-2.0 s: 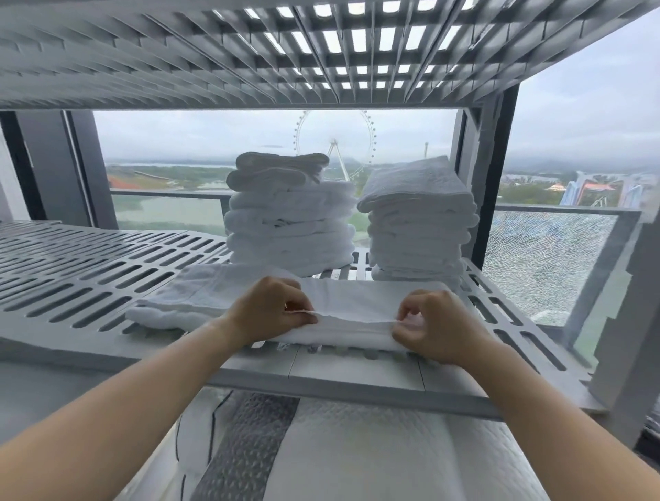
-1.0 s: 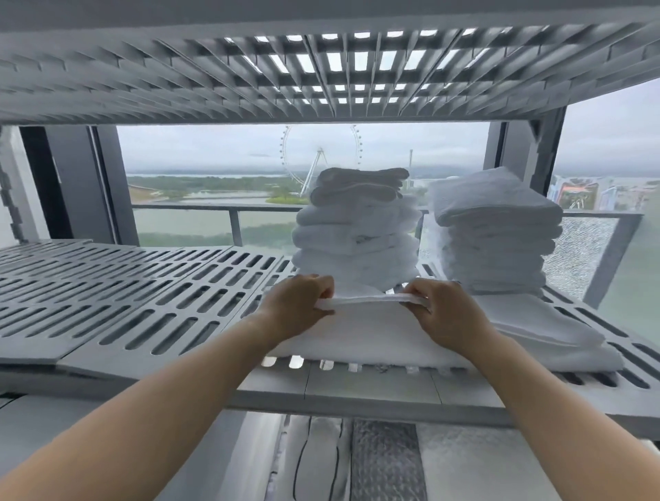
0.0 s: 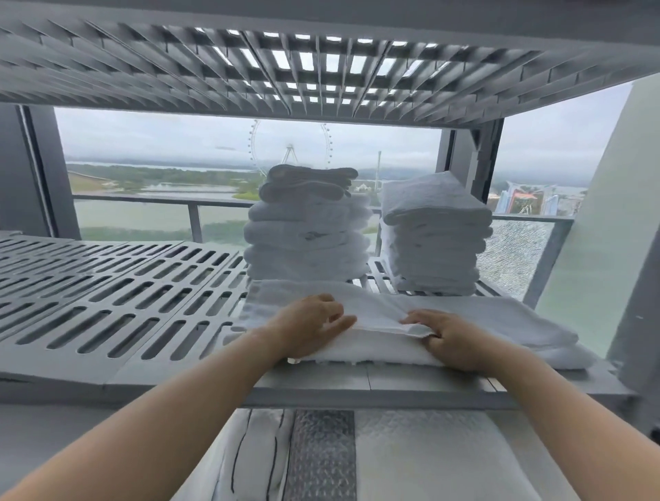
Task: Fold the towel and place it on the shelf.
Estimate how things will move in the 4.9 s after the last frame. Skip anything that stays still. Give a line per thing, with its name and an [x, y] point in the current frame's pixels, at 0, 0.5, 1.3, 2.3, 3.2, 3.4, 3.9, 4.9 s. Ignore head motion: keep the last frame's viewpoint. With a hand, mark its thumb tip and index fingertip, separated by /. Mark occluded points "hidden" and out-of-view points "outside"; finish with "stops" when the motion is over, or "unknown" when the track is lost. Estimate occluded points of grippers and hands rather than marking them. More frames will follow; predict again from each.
white towel: [397, 322] [405, 330] [382, 333] [401, 327] [396, 325] [395, 323] [402, 323] [415, 328]
left hand: [352, 317]/[333, 329] [311, 285]/[330, 280] [300, 308]/[312, 283] [267, 340]/[267, 337] [387, 337]/[382, 327] [382, 331]/[378, 327] [429, 338]/[426, 335] [491, 345]/[478, 337]
right hand: [424, 338]/[397, 322] [373, 295]/[359, 292] [327, 308]/[327, 300] [323, 345]/[324, 331] [405, 339]/[401, 334] [410, 341]/[410, 328] [452, 337]/[446, 332] [515, 341]/[497, 329]

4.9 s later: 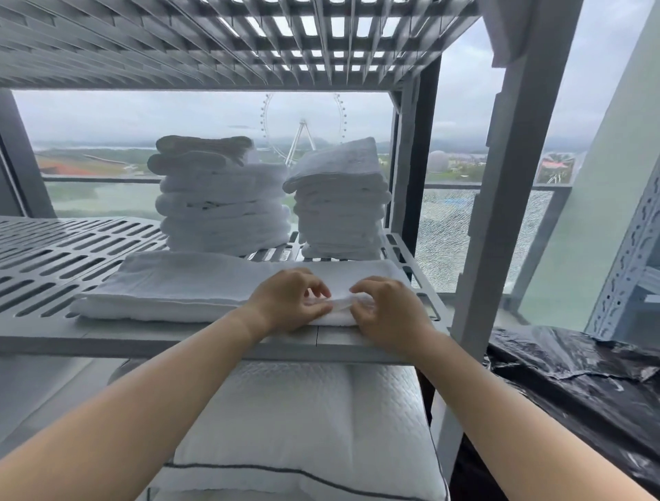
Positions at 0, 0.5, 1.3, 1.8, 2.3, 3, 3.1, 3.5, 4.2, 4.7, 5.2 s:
white towel: [258, 287] [248, 288] [243, 288] [227, 277] [233, 278] [230, 277] [228, 276] [226, 277] [234, 280] [243, 280] [237, 282]
left hand: [333, 303]/[329, 296] [331, 304]/[329, 304] [336, 301]/[328, 298] [306, 298]/[301, 285] [331, 299]/[316, 291] [318, 277]/[324, 266] [307, 269]/[307, 249] [327, 296]/[327, 278] [317, 273]/[321, 278] [293, 296]/[298, 276] [224, 296]/[222, 270]
right hand: [354, 298]/[348, 289] [366, 296]/[359, 295] [367, 290]/[364, 287] [328, 290]/[324, 279] [361, 272]/[358, 260] [360, 271]/[358, 248] [355, 269]/[348, 244] [366, 269]/[364, 247] [334, 267]/[328, 260] [305, 285]/[305, 274] [227, 282]/[232, 270]

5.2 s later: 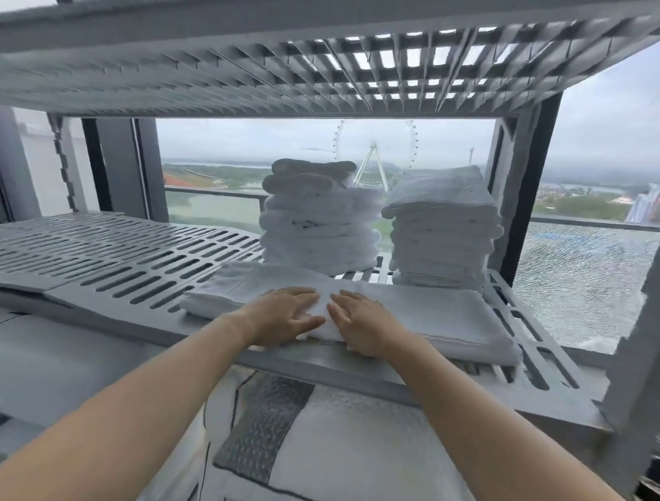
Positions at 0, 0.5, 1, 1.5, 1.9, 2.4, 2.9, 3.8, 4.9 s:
white towel: [335, 305] [336, 305] [324, 302] [334, 299] [383, 288] [411, 308] [403, 306] [394, 323] [402, 313]
left hand: [324, 318]/[320, 290] [231, 318]/[254, 296] [215, 296]/[232, 280] [230, 269]/[229, 220] [343, 270]/[350, 243] [378, 304]/[394, 276] [347, 290]/[357, 275] [328, 298]/[355, 289] [359, 289]/[361, 276]
right hand: [328, 304]/[329, 291] [242, 320]/[265, 292] [239, 299]/[249, 310] [271, 254]/[267, 269] [391, 269]/[386, 267] [440, 277]/[439, 280] [444, 271]/[446, 267] [442, 304]/[448, 302] [450, 309]/[446, 291]

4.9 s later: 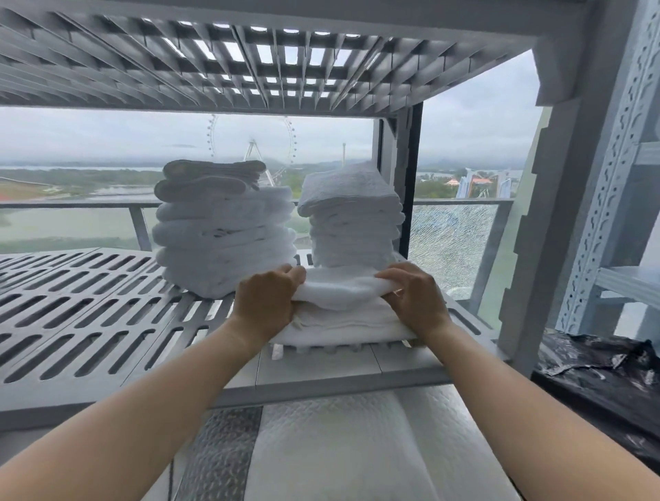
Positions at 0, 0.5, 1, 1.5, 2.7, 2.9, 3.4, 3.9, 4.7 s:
white towel: [342, 307] [345, 307] [329, 306] [330, 303] [327, 304] [325, 305] [336, 309] stops
left hand: [297, 293]/[297, 278] [283, 303]/[318, 302] [295, 298]/[301, 291] [284, 315]/[309, 272] [292, 324]/[322, 293] [309, 323]/[319, 296] [326, 273]/[328, 271] [324, 287]/[321, 270] [316, 289]/[319, 289]
right hand: [382, 293]/[376, 278] [380, 292]/[365, 276] [352, 309]/[341, 279] [389, 290]/[365, 268] [352, 315]/[330, 292] [345, 315]/[327, 293] [355, 277]/[354, 273] [352, 278]/[362, 274] [352, 277]/[348, 274]

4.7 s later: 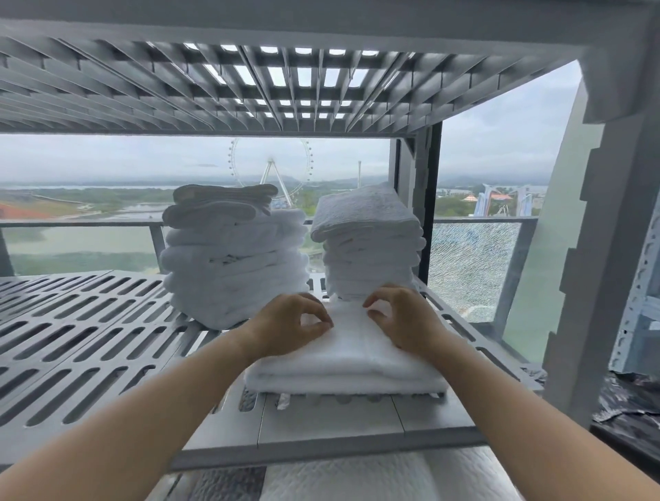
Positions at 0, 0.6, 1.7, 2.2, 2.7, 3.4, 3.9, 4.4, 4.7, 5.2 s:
white towel: [348, 346] [348, 344] [323, 333] [309, 337] [316, 337] [286, 351] [292, 360] [295, 359] [295, 358] [294, 369]
left hand: [329, 325]/[332, 325] [318, 359]/[333, 324] [264, 360]/[295, 325] [254, 360]/[284, 323] [255, 355]/[277, 322] [256, 391]/[276, 349] [267, 388]/[292, 347] [303, 391]/[299, 359] [290, 391]/[302, 356] [293, 365]/[297, 332]
right hand: [368, 310]/[364, 306] [378, 329]/[347, 317] [368, 363]/[349, 332] [341, 368]/[327, 338] [359, 372]/[347, 340] [333, 382]/[309, 338] [337, 420]/[318, 365] [329, 409]/[323, 392] [333, 380]/[330, 374] [322, 344]/[315, 336]

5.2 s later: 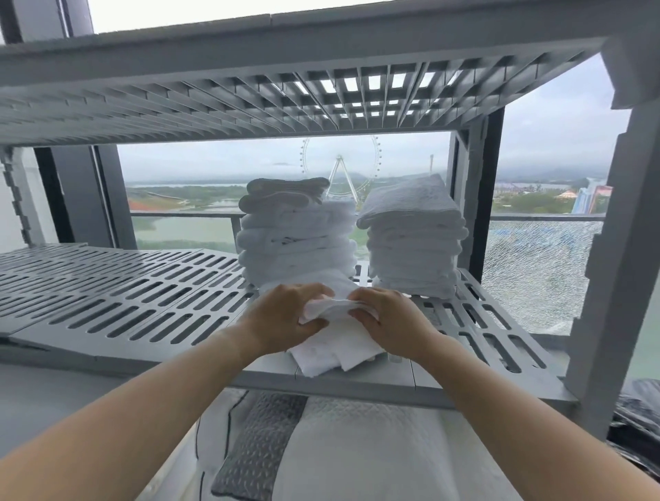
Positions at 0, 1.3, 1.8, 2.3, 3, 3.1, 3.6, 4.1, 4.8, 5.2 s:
white towel: [328, 325] [374, 319] [375, 319] [374, 316] [376, 315] [373, 316] [367, 316] [360, 311] [362, 310] [365, 303]
left hand: [326, 322]/[332, 297] [376, 308]/[378, 306] [385, 310]/[385, 299] [389, 284]/[373, 279] [364, 331]/[375, 307] [354, 329]/[368, 308] [310, 310]/[347, 297] [309, 324]/[346, 300] [346, 345]/[351, 304] [323, 315]/[338, 300]
right hand: [352, 308]/[348, 302] [422, 323]/[429, 310] [422, 324]/[434, 305] [411, 308]/[416, 294] [402, 331]/[391, 291] [405, 324]/[392, 296] [428, 326]/[395, 317] [364, 347]/[369, 304] [384, 327]/[371, 298] [403, 327]/[391, 295]

